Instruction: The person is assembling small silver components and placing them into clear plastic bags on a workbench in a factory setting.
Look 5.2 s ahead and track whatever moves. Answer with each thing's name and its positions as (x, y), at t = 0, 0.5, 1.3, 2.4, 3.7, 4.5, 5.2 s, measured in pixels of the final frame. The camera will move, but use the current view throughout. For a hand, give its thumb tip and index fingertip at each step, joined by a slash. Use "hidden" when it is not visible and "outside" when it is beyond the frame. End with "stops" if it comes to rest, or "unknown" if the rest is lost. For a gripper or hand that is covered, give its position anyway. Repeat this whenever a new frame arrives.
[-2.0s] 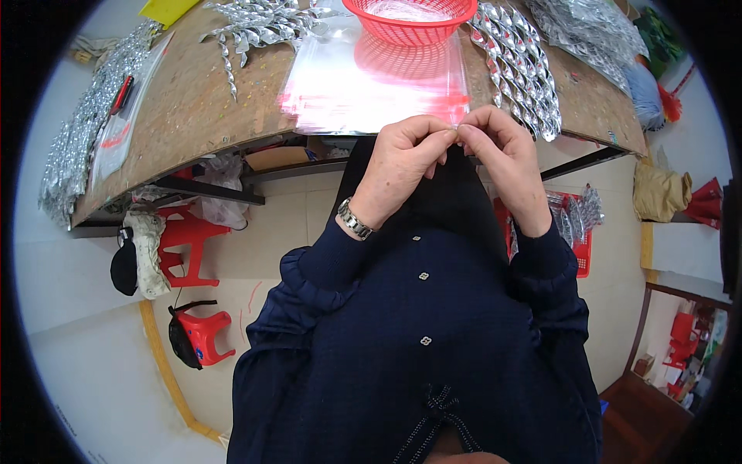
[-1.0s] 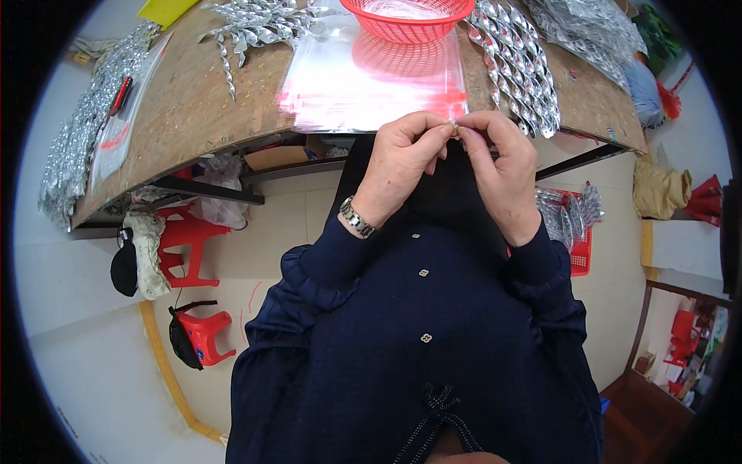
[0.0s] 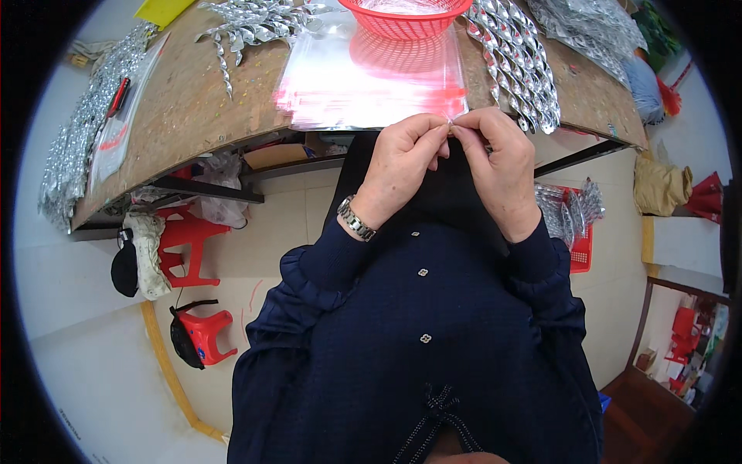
thin white string: (450, 122) (449, 123) (450, 122) (456, 125) (485, 124) (498, 118) (474, 121)
left hand: (443, 130)/(454, 134) (444, 131)/(452, 133) (442, 128)/(450, 133) (449, 130)/(454, 131) (445, 145)/(451, 150) (433, 158)/(439, 165) (457, 138)/(468, 147)
right hand: (464, 129)/(468, 127) (461, 129)/(466, 128) (463, 126)/(462, 124) (486, 112)/(454, 112) (551, 89)/(544, 95) (579, 67)/(573, 71) (498, 76)/(496, 89)

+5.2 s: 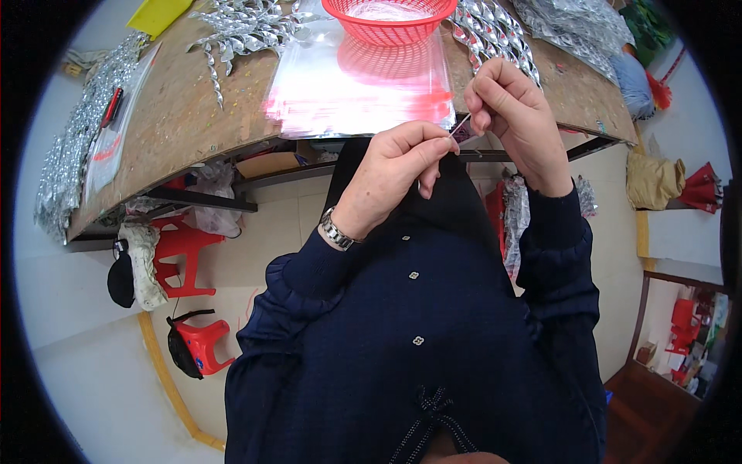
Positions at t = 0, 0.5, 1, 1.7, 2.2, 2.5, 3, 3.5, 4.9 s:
silver spiral strip: hidden hidden hidden hidden (446, 132) (489, 103) (530, 83) (512, 70) hidden
thin white string: (460, 124) (453, 124) (443, 121) (455, 120) (401, 13) (451, 19) hidden hidden hidden
left hand: (444, 142)/(455, 150) (412, 133)/(422, 143) (405, 131)/(414, 142) (427, 163)/(436, 134) (421, 28)/(428, 13) (453, 42)/(429, 19) (432, 106)/(440, 94) (374, 97)/(383, 88) outside
right hand: (482, 79)/(481, 91) (497, 87)/(496, 95) (482, 106)/(485, 105) (501, 104)/(505, 105) (459, 147)/(450, 138) (495, 126)/(497, 131) (516, 52)/(525, 61) (500, 43)/(510, 44) (489, 43)/(488, 39)

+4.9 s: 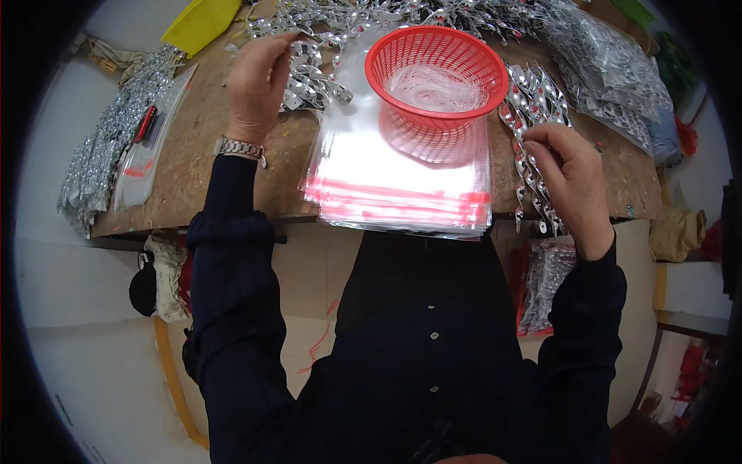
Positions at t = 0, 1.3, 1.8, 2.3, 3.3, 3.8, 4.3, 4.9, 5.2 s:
silver spiral strip: hidden (354, 191) (373, 195) (375, 194) (374, 196) (377, 197) (374, 197) (373, 200) (381, 199)
thin white string: hidden hidden hidden hidden hidden hidden hidden (432, 59) (418, 27)
left hand: (287, 51)/(288, 43) (350, 165)/(369, 159) (375, 167)/(390, 170) (375, 164)/(389, 167) (374, 166)/(387, 166) (378, 164)/(392, 167) (375, 166)/(389, 168) (375, 160)/(383, 163) (386, 154)/(394, 155)
right hand: (536, 144)/(535, 137) (452, 77)/(448, 76) (442, 86)/(444, 80) (441, 78)/(443, 74) (439, 70)/(448, 74) (439, 72)/(445, 69) (440, 74)/(443, 68) (441, 49)/(447, 51) (440, 19)/(446, 29)

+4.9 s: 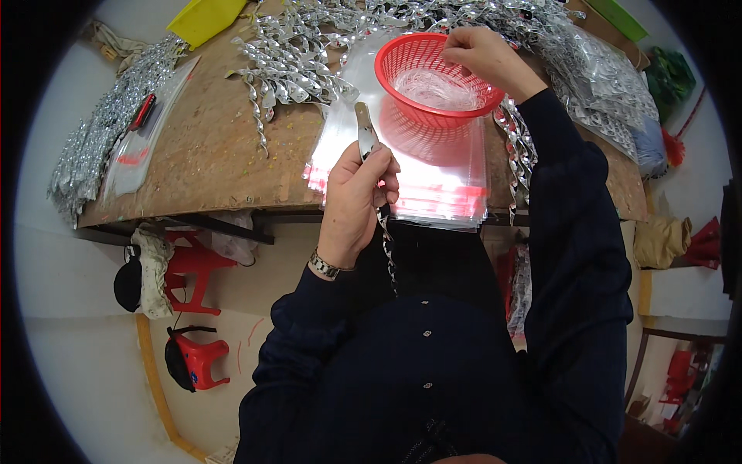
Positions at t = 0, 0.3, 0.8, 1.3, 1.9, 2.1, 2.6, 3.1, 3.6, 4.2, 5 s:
silver spiral strip: (378, 188) (386, 187) (414, 201) (415, 211) (395, 202) (411, 205) (436, 191) (427, 192) (418, 219) (436, 224) (447, 225)
thin white string: (436, 64) (431, 32) (427, 146) (441, 209) (460, 218) (475, 219) (455, 226) (454, 225) (462, 210) (469, 196) (475, 202)
left hand: (383, 150)/(389, 154) (394, 144)/(401, 147) (418, 124)/(443, 138) (424, 139)/(432, 144) (408, 150)/(414, 152) (442, 180)/(446, 183) (459, 203)/(433, 222) (456, 203)/(461, 204) (425, 181)/(451, 187) (429, 189)/(465, 190) (453, 205)/(470, 199)
right hand: (445, 55)/(450, 57) (451, 26)/(455, 35) (464, 168)/(465, 166) (485, 242)/(488, 241) (509, 255)/(511, 252) (514, 241)/(509, 233) (470, 215)/(464, 209) (462, 215)/(458, 211) (492, 205)/(489, 209) (497, 209)/(497, 207) (492, 211)/(492, 208)

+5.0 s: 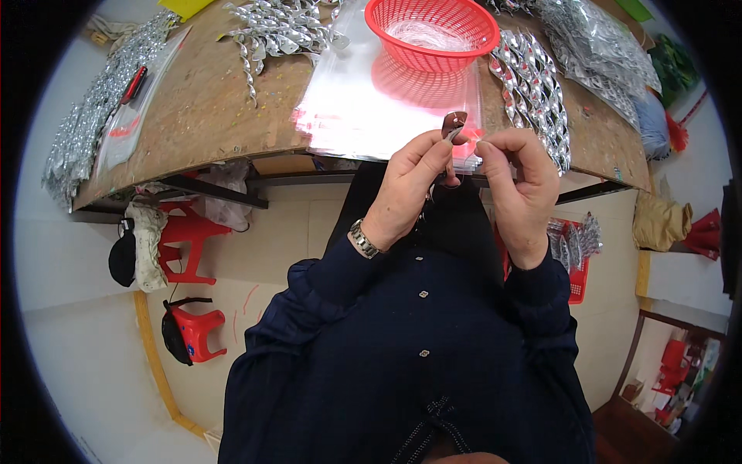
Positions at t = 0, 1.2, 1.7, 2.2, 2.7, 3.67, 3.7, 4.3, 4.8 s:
silver spiral strip: (438, 165) (459, 166) (454, 184) (449, 176) (440, 183) (434, 184) (435, 184) (430, 177) (434, 170)
thin white string: (467, 139) (472, 161) (471, 165) (466, 149) (457, 155) (432, 133) (432, 132) (445, 144) (463, 128)
left hand: (444, 142)/(463, 140) (464, 170)/(473, 159) (456, 152)/(467, 141) (457, 140)/(466, 139) (444, 161)/(444, 158) (345, 84)/(357, 79) (342, 83)/(356, 78) (364, 68)/(375, 73) (427, 87)/(437, 79)
right hand: (485, 146)/(486, 144) (485, 151)/(487, 134) (489, 155)/(486, 153) (480, 150)/(482, 149) (465, 158)/(467, 157) (522, 186)/(514, 175) (526, 188)/(519, 178) (537, 169)/(542, 156) (505, 131)/(499, 127)

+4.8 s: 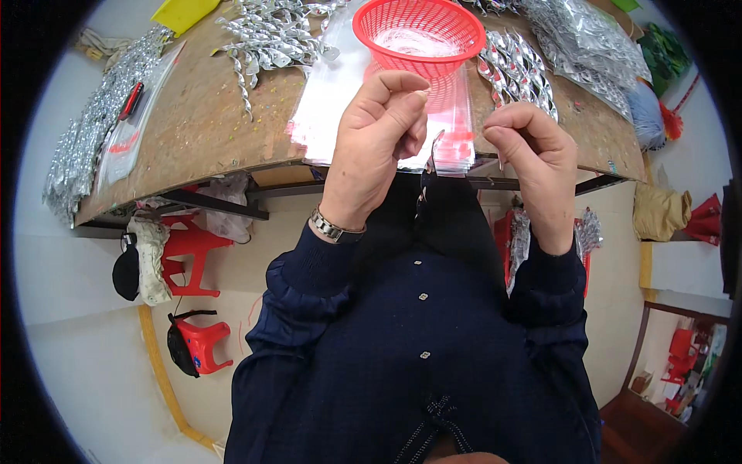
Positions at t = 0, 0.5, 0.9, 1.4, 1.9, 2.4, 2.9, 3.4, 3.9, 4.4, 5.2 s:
silver spiral strip: (427, 174) (423, 183) (421, 190) (421, 195) (420, 196) (420, 198) (420, 199) (424, 177) (423, 178) (418, 176) (414, 199)
thin white string: (452, 132) (450, 123) (453, 132) (461, 139) (457, 138) (458, 138) (458, 140) (452, 109) (449, 106) (460, 69) (467, 78)
left hand: (415, 94)/(425, 85) (437, 111)/(441, 88) (448, 123)/(449, 99) (450, 139)/(455, 132) unknown
right hand: (494, 132)/(488, 129) (468, 136)/(458, 113) (464, 139)/(459, 129) (476, 132)/(470, 128) (473, 136)/(470, 130) (474, 137)/(466, 131) (470, 141)/(464, 135) (488, 98)/(484, 100) (482, 57)/(469, 55) (485, 47)/(465, 64) (479, 70)/(489, 86)

